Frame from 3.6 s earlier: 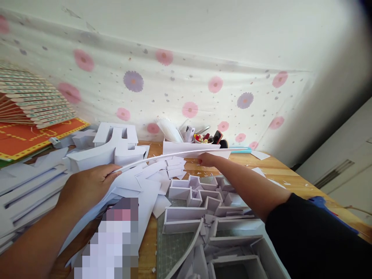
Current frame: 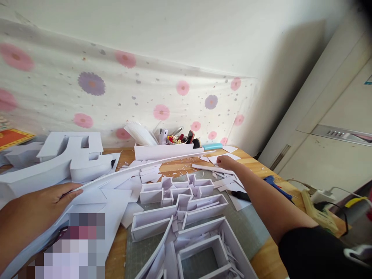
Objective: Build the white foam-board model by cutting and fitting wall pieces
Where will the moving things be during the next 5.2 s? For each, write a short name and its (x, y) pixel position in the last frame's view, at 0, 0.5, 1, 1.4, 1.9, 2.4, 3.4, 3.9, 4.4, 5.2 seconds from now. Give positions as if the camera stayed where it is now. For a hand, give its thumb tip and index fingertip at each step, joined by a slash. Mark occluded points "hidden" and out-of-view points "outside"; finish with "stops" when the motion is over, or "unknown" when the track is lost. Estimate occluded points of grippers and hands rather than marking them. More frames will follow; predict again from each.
short white foam-board strip: (206, 168) (204, 166) (199, 163) (198, 163) (201, 163) (201, 163) hidden hidden hidden hidden
right hand: (215, 165)/(216, 163) (212, 174)/(214, 170) (204, 170)/(204, 166) (201, 172)/(201, 169) (212, 172)/(212, 169) (211, 174)/(211, 171) (209, 177)/(199, 179) (187, 183)/(178, 185) (178, 185)/(171, 182) (174, 189)/(168, 193)

